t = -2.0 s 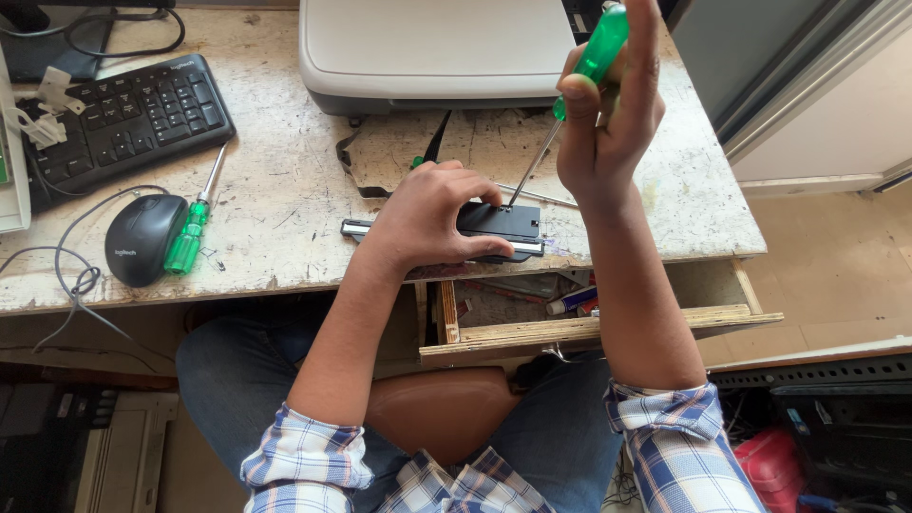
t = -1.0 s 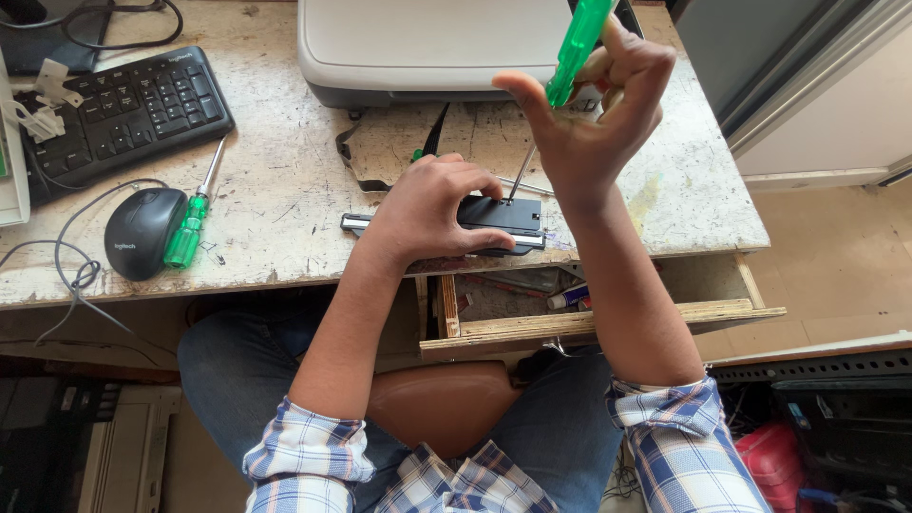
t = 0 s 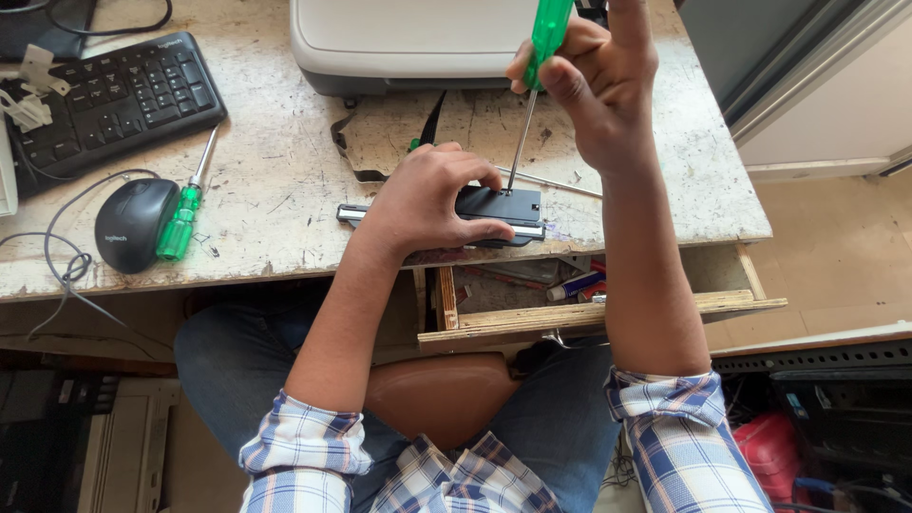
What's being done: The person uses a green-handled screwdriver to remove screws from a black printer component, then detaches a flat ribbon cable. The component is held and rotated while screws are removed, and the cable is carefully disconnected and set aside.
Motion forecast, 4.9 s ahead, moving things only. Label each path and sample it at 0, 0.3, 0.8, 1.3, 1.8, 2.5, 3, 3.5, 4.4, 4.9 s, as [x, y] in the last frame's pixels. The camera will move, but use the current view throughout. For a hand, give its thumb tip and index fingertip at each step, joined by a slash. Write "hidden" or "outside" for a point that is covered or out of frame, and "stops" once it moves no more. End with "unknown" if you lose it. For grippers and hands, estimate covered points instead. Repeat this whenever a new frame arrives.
long green-handled screwdriver: [537, 74] [546, 84] [539, 79] [563, 75] [521, 77] [516, 82] [684, 10] [665, 37] hidden hidden
black scanner bar assembly: [459, 225] [458, 225] [459, 224] [462, 223] [458, 222] [463, 218] [470, 224] [492, 235] [497, 240] [482, 235]
flat black cover plate: [484, 204] [485, 204] [485, 204] [487, 204] [487, 204] [488, 202] [493, 204] [520, 211] stops
left hand: [511, 241]/[492, 193] [512, 243]/[493, 195] [511, 243]/[495, 194] [512, 244]/[495, 194] [514, 245]/[497, 195] [511, 248]/[494, 199] [513, 238]/[498, 197] [501, 195]/[510, 191] [509, 197]/[493, 186] [524, 195]/[499, 189]
right hand: [543, 70]/outside [539, 71]/outside [569, 38]/outside [605, 26]/outside [530, 16]/outside [518, 23]/outside outside [657, 33]/[654, 35] stops

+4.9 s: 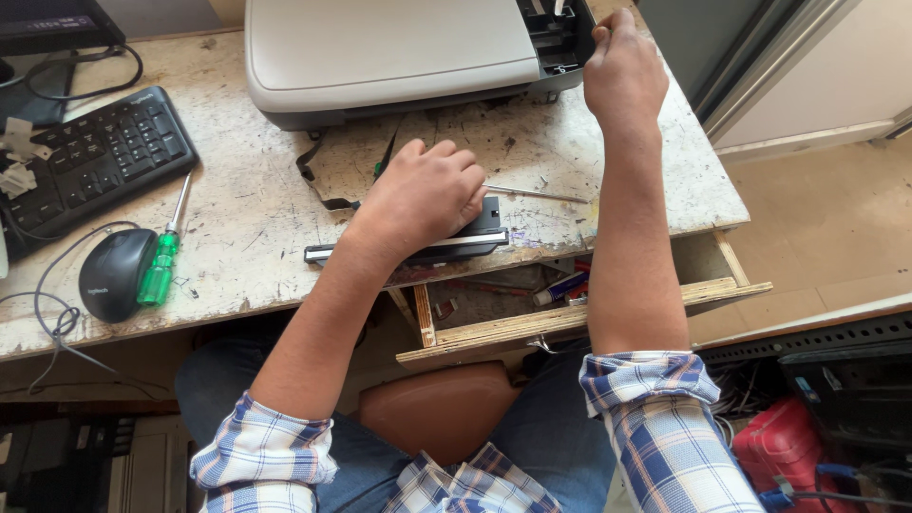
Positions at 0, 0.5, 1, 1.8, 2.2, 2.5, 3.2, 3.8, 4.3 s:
long green-handled screwdriver: hidden hidden [607, 30] [487, 158] [486, 152] [489, 148] [498, 136] stops
black scanner bar assembly: [435, 248] [435, 248] [435, 248] [399, 243] [400, 243] [403, 242] [406, 240] [407, 236] [412, 235]
flat black cover plate: [484, 215] [484, 215] [484, 215] [432, 212] [432, 209] [433, 209] [434, 192] stops
left hand: [486, 198]/[464, 194] [527, 177]/[511, 169] [455, 150]/[450, 151] [410, 260]/[393, 198] [413, 264]/[396, 198] [414, 265]/[396, 194] [416, 262]/[393, 180] [414, 259]/[389, 176] [394, 213]/[385, 178]
right hand: [605, 29]/[603, 33] [601, 29]/[601, 34] [584, 21]/[605, 22] [472, 211]/[478, 190] [477, 200]/[469, 185] [479, 195]/[482, 180] [483, 173]/[503, 155] stops

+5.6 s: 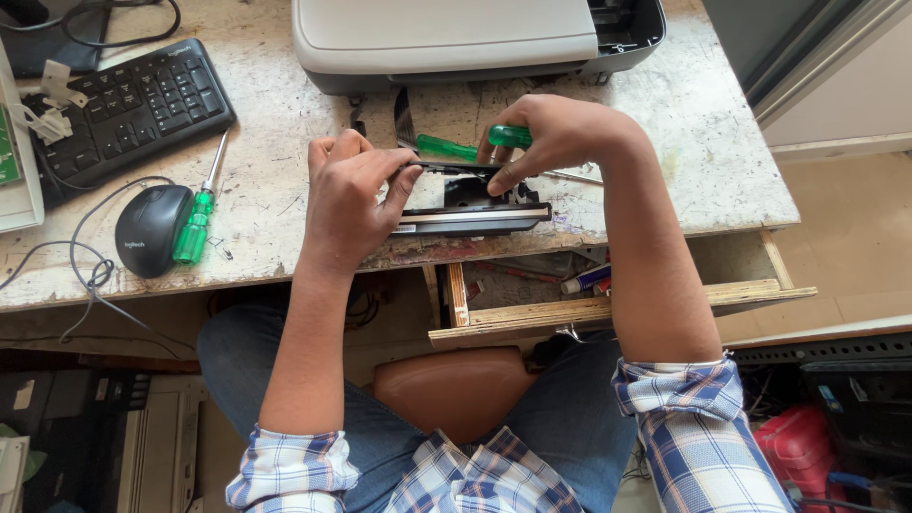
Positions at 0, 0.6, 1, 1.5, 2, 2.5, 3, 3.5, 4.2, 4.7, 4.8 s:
long green-handled screwdriver: [514, 137] [517, 134] [521, 128] [522, 121] [524, 119] [525, 123] [502, 142] [492, 138] [471, 153] [467, 151] [468, 141]
black scanner bar assembly: [449, 219] [449, 219] [449, 219] [445, 223] [412, 236] [396, 236] [380, 231] [387, 229] [416, 238] stops
flat black cover plate: [467, 167] [476, 156] [482, 156] [485, 153] [489, 139] [495, 142] [469, 147] [443, 163] [442, 188] [445, 218] [444, 221]
black flat ribbon cable: [403, 117] [403, 117] [403, 117] [403, 117] [404, 106] [407, 125] [402, 131] [402, 125] [393, 141] [377, 152] [377, 152]
left hand: [425, 170]/[415, 160] [437, 196]/[433, 136] [455, 222]/[440, 157] [432, 249]/[415, 216] [398, 263]/[379, 230] [380, 265]/[362, 236] [369, 254]/[348, 227] [371, 255]/[353, 222] [396, 264]/[391, 222] [364, 195]/[359, 160] [352, 205]/[361, 163]
right hand: [496, 196]/[487, 163] [497, 183]/[487, 157] [499, 193]/[486, 151] [496, 193]/[489, 143] [496, 190]/[492, 139] [495, 188]/[480, 135] [472, 199]/[465, 145] [458, 167]/[454, 149] [450, 176]/[422, 163] [437, 172]/[431, 158] [441, 157]/[439, 142]

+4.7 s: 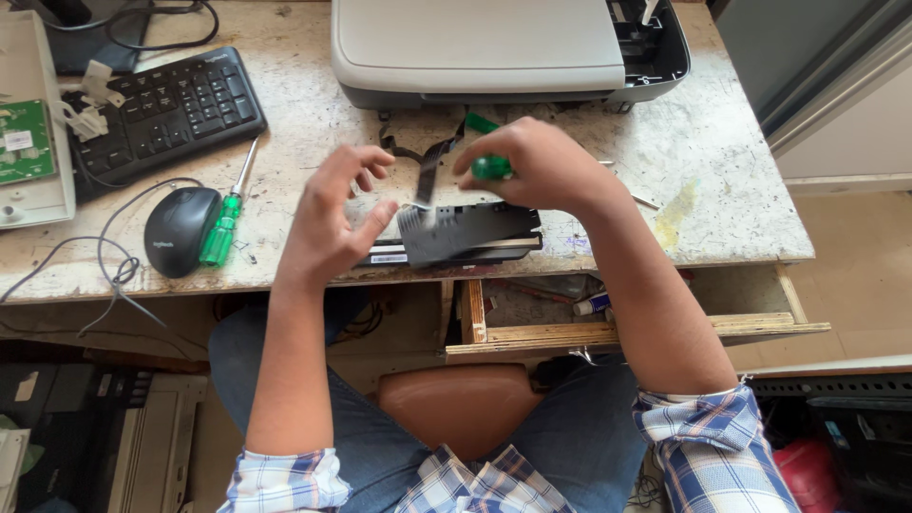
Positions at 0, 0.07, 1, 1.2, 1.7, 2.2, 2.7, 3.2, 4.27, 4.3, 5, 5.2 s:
long green-handled screwdriver: [493, 168] [494, 159] [622, 141] [630, 141] [631, 147] [630, 150] [650, 155] stops
left hand: [391, 205]/[388, 172] [378, 214]/[390, 175] [377, 235]/[412, 208] [380, 228]/[407, 197] [384, 224]/[406, 195] [370, 186]/[384, 167] [378, 186]/[384, 168] stops
right hand: [462, 187]/[457, 173] [466, 173]/[465, 158] [585, 151]/[623, 148] [604, 149]/[622, 138] [603, 159]/[615, 136] [600, 161]/[613, 138] [620, 145]/[620, 129] [613, 179]/[614, 159] [610, 178]/[604, 159] [610, 178]/[604, 159] [605, 176]/[601, 160] [603, 176]/[599, 161]

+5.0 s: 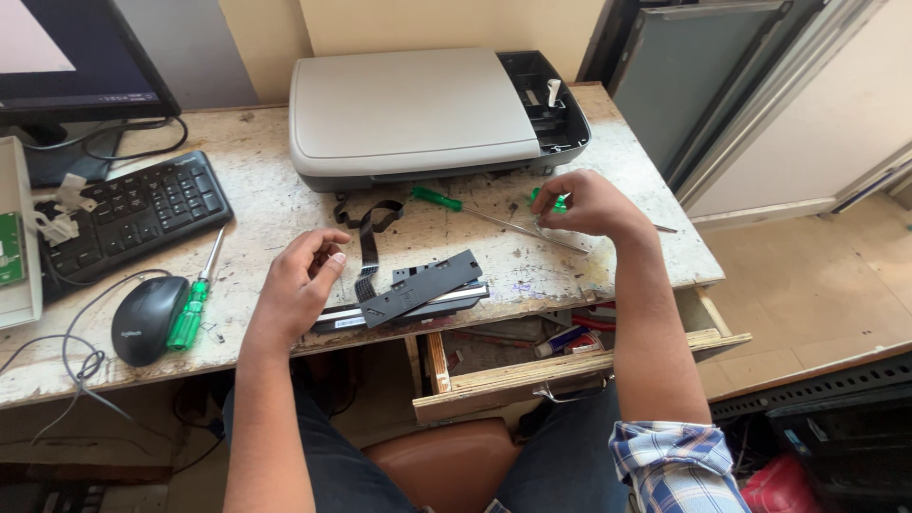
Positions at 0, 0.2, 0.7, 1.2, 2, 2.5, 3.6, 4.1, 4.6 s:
black flat ribbon cable: [366, 228] [366, 228] [366, 228] [366, 228] [366, 228] [366, 228] [397, 238] [392, 191] [397, 191]
thin green-handled screwdriver: [456, 205] [456, 205] [456, 205] [456, 205] [456, 205] [456, 205] [456, 205] [464, 235] [490, 244]
left hand: [343, 258]/[346, 243] [341, 258]/[345, 243] [341, 260]/[344, 244] [341, 258]/[345, 241] [343, 257]/[346, 241] [340, 255]/[344, 240] [363, 250]/[382, 242] [338, 235]/[354, 234] [346, 228]/[356, 221]
right hand: [542, 225]/[537, 212] [541, 225]/[536, 213] [540, 224]/[536, 213] [539, 224]/[537, 213] [540, 223]/[541, 213] [537, 222]/[536, 213] [446, 234]/[434, 203] [441, 212]/[439, 202] [449, 200]/[454, 195]

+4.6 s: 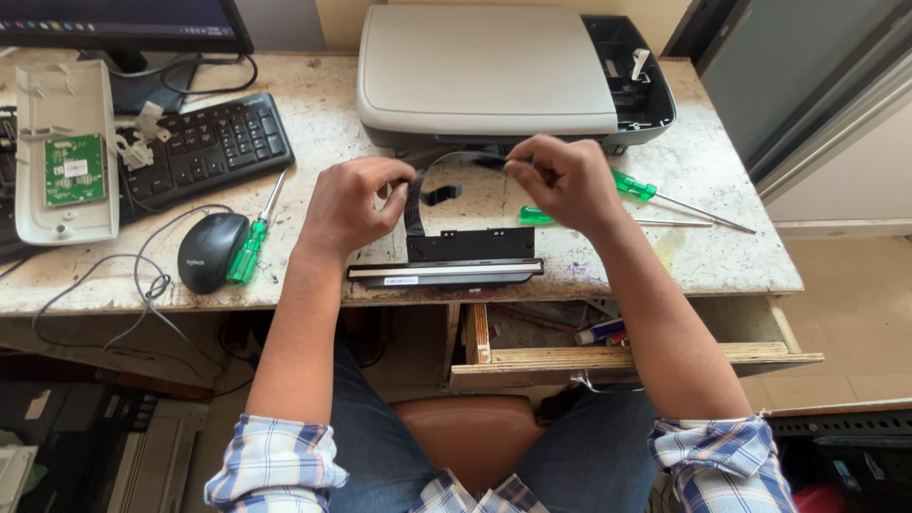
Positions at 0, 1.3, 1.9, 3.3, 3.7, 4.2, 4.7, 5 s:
black flat ribbon cable: [456, 152] [490, 136] [486, 145] [469, 180] [466, 182] [461, 188] stops
left hand: [401, 184]/[412, 179] [419, 194]/[428, 161] [438, 218]/[440, 200] [411, 188]/[408, 171] [428, 206]/[424, 183] [423, 207]/[411, 192] [426, 200]/[415, 183] [433, 202]/[420, 189]
right hand: [509, 167]/[515, 163] [504, 168]/[516, 121] [493, 185]/[519, 109] [506, 176]/[514, 173] [504, 180]/[513, 174] [503, 182]/[512, 176] [499, 186]/[507, 178] [479, 200]/[483, 166]

